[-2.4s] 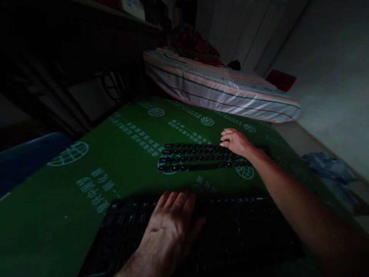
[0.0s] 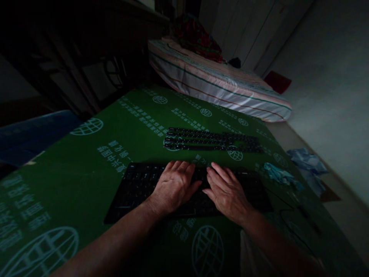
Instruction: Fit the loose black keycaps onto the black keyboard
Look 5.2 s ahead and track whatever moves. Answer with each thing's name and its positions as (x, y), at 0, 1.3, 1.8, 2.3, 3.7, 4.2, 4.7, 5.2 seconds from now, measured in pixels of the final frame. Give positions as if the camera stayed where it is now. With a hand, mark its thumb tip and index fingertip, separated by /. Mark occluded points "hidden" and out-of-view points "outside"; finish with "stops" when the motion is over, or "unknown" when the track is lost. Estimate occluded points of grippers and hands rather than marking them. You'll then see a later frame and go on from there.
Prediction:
left hand: (199, 181)/(194, 172) (200, 181)/(194, 168) (200, 180)/(194, 168) (205, 180)/(194, 169) (202, 180)/(200, 171) (202, 181)/(200, 171) (202, 180)/(200, 170) (202, 180)/(200, 168)
right hand: (206, 190)/(202, 177) (210, 188)/(207, 178) (223, 178)/(216, 171) (225, 176)/(217, 168) (223, 136)/(223, 133) (220, 135)/(220, 134) (220, 130)/(219, 130) (220, 131)/(218, 128)

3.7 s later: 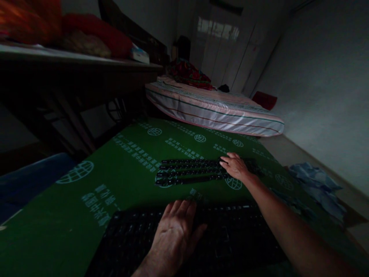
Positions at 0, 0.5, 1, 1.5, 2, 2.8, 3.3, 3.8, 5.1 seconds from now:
black keycap: hidden hidden hidden (218, 154) (219, 154) (213, 209) stops
right hand: (222, 163)/(221, 159) (218, 161)/(219, 160) (218, 156)/(217, 156) (218, 156)/(216, 153) (218, 156)/(216, 154) (217, 222)/(211, 223) (217, 222)/(212, 221) (216, 222)/(210, 224) (214, 234)/(208, 218)

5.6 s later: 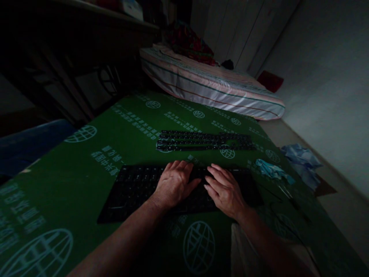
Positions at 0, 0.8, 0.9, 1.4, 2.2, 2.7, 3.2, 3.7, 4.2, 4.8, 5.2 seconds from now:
right hand: (207, 185)/(203, 179) (217, 179)/(210, 171) (219, 177)/(211, 170) (222, 174)/(215, 165) (229, 170)/(225, 162) (228, 170)/(224, 162) (226, 171)/(222, 164) (227, 136)/(222, 136) (225, 135)/(218, 135) (218, 131)/(215, 128) (216, 130)/(213, 128)

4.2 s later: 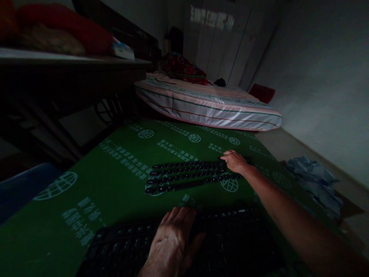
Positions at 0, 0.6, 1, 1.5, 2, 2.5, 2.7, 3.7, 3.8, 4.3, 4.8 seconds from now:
black keycap: hidden (217, 154) (217, 153) (223, 191) outside outside outside outside outside outside outside
left hand: (197, 232)/(197, 216) (198, 233)/(198, 215) (197, 234)/(198, 214) (204, 233)/(199, 213) outside outside outside outside outside outside outside
right hand: (227, 161)/(220, 160) (219, 156)/(215, 153) (216, 155)/(213, 153) (224, 199)/(219, 194) outside outside outside outside outside outside outside

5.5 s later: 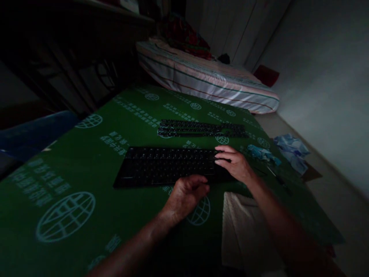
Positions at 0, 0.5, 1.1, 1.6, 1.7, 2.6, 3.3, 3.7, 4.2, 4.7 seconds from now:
left hand: (211, 188)/(209, 184) (210, 195)/(212, 196) (210, 194)/(213, 194) (218, 225)/(218, 226) (217, 223)/(218, 225) (204, 157)/(208, 154) (208, 158)/(210, 156) stops

